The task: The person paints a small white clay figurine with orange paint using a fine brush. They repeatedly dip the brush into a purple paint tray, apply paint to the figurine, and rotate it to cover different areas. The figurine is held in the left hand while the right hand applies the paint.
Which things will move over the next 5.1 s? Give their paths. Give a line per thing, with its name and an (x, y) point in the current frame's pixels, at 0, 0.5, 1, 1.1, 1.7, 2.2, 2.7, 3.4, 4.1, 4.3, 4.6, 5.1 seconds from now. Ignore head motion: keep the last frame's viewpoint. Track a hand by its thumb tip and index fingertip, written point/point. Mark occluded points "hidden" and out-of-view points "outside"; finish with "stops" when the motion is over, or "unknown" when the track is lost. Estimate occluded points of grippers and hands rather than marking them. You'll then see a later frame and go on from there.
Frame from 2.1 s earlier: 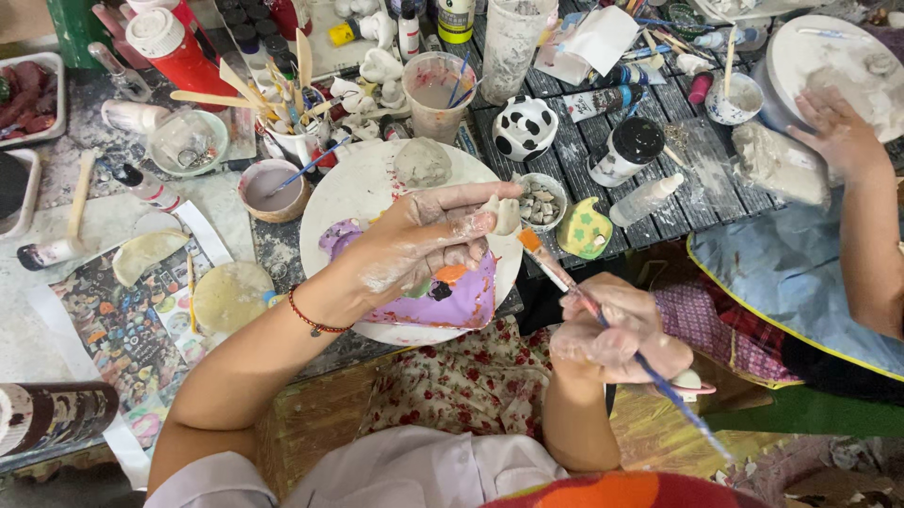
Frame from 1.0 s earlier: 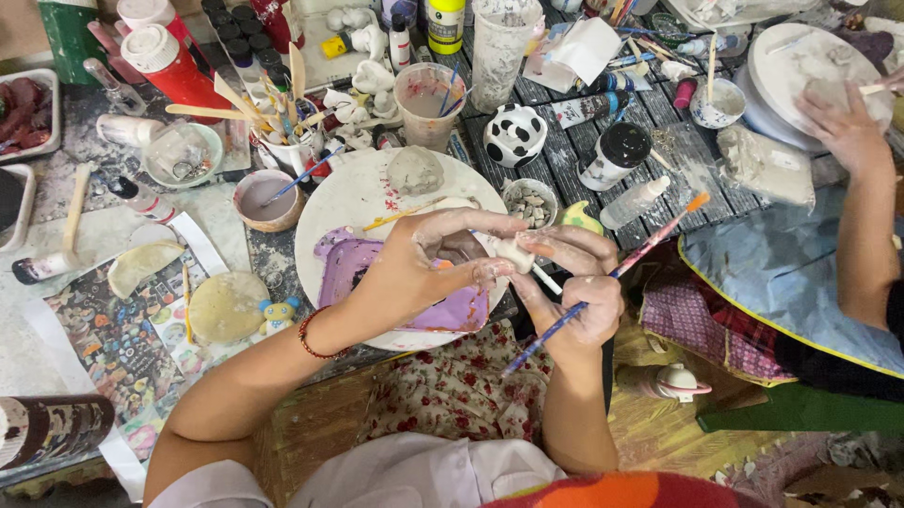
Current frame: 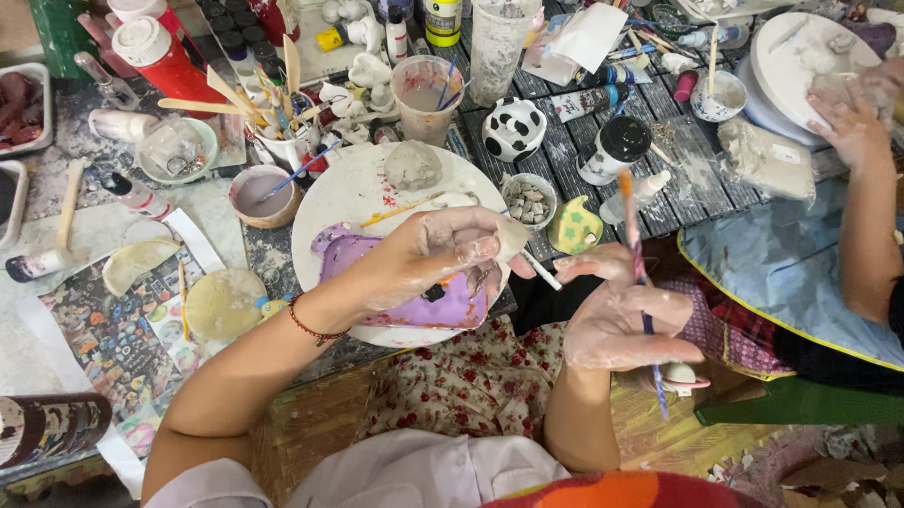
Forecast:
small white clay figurine: (507, 237) (502, 229) (500, 222) (497, 215) (498, 215) (501, 220) (502, 220) (511, 248) (512, 258) stops
blue paintbrush with orange bristles: (643, 292) (616, 326) (579, 353) (580, 336) (601, 315) (606, 324) (601, 331) (634, 331) (651, 339) (651, 340) (640, 364) (634, 355)
left hand: (488, 248)/(521, 241) (487, 238)/(512, 234) (486, 233)/(509, 226) (485, 230)/(504, 221) (484, 227)/(502, 216) (486, 230)/(505, 225) (487, 228)/(505, 226) (494, 254)/(512, 256) (496, 262)/(516, 268) (496, 260)/(518, 271) (499, 261)/(517, 274) (499, 259)/(513, 267)
right hand: (677, 351)/(629, 288) (639, 339)/(588, 305) (589, 351)/(560, 323) (587, 346)/(561, 316) (620, 322)/(575, 290) (604, 324)/(567, 294) (610, 328)/(566, 302) (658, 345)/(612, 302) (673, 350)/(617, 314) (665, 348)/(608, 316) (649, 370)/(589, 338) (652, 363)/(602, 323)

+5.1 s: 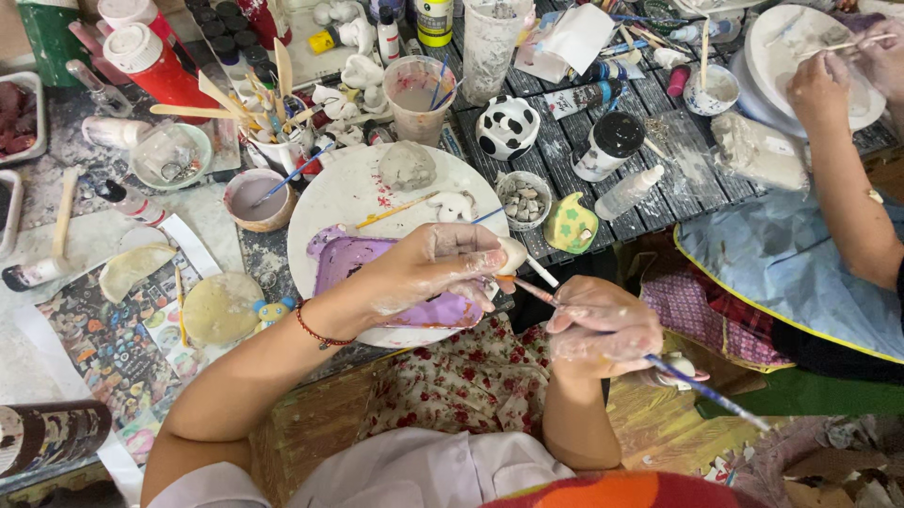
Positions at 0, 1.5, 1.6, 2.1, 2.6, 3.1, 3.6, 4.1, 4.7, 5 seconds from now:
small white clay figurine: (510, 255) (502, 242) (506, 246) (502, 244) (500, 239) (506, 257) (513, 257) (492, 221) (385, 119) (385, 117)
blue paintbrush with orange bristles: (631, 350) (616, 355) (625, 338) (623, 335) (634, 302) (580, 270) (586, 269) (641, 306) (445, 77) (449, 59)
left hand: (495, 257)/(510, 265) (489, 250)/(502, 250) (490, 255)/(503, 255) (487, 252)/(502, 252) (488, 254)/(497, 238) (498, 278)/(503, 238) (506, 281)/(507, 236) (478, 235)/(467, 208) (390, 133)/(373, 107) (394, 131)/(374, 103)
right hand: (649, 357)/(600, 318) (624, 347)/(583, 313) (637, 340)/(594, 300) (612, 336)/(592, 300) (647, 305)/(631, 276) (504, 282)/(565, 266) (528, 266)/(574, 267) (627, 295)/(616, 249) (426, 59)/(446, 48) (423, 53)/(442, 40)

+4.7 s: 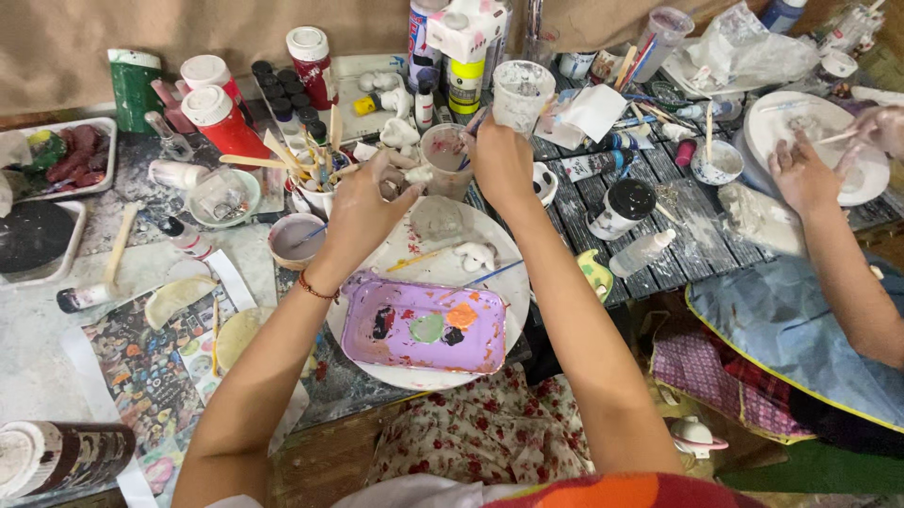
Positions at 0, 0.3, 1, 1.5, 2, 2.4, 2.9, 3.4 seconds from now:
small white clay figurine: (417, 175) (417, 173) (437, 166) (489, 253) (498, 266) (500, 271) stops
blue paintbrush with orange bristles: (473, 141) (478, 126) (558, 159) (580, 366) (593, 376) (605, 397) (564, 385) (627, 399)
left hand: (420, 188)/(407, 164) (424, 185)/(408, 160) (442, 190)/(431, 163) (483, 276)/(483, 244) (491, 286)/(490, 258) (494, 288)/(495, 258) (493, 294)/(496, 260) (496, 295)/(498, 260)
right hand: (458, 125)/(476, 117) (456, 120)/(473, 110) (523, 155)/(526, 155) (572, 369)/(580, 343) (588, 386)/(595, 356) (593, 398)/(598, 367) (562, 402)/(565, 369) (597, 391)/(600, 359)

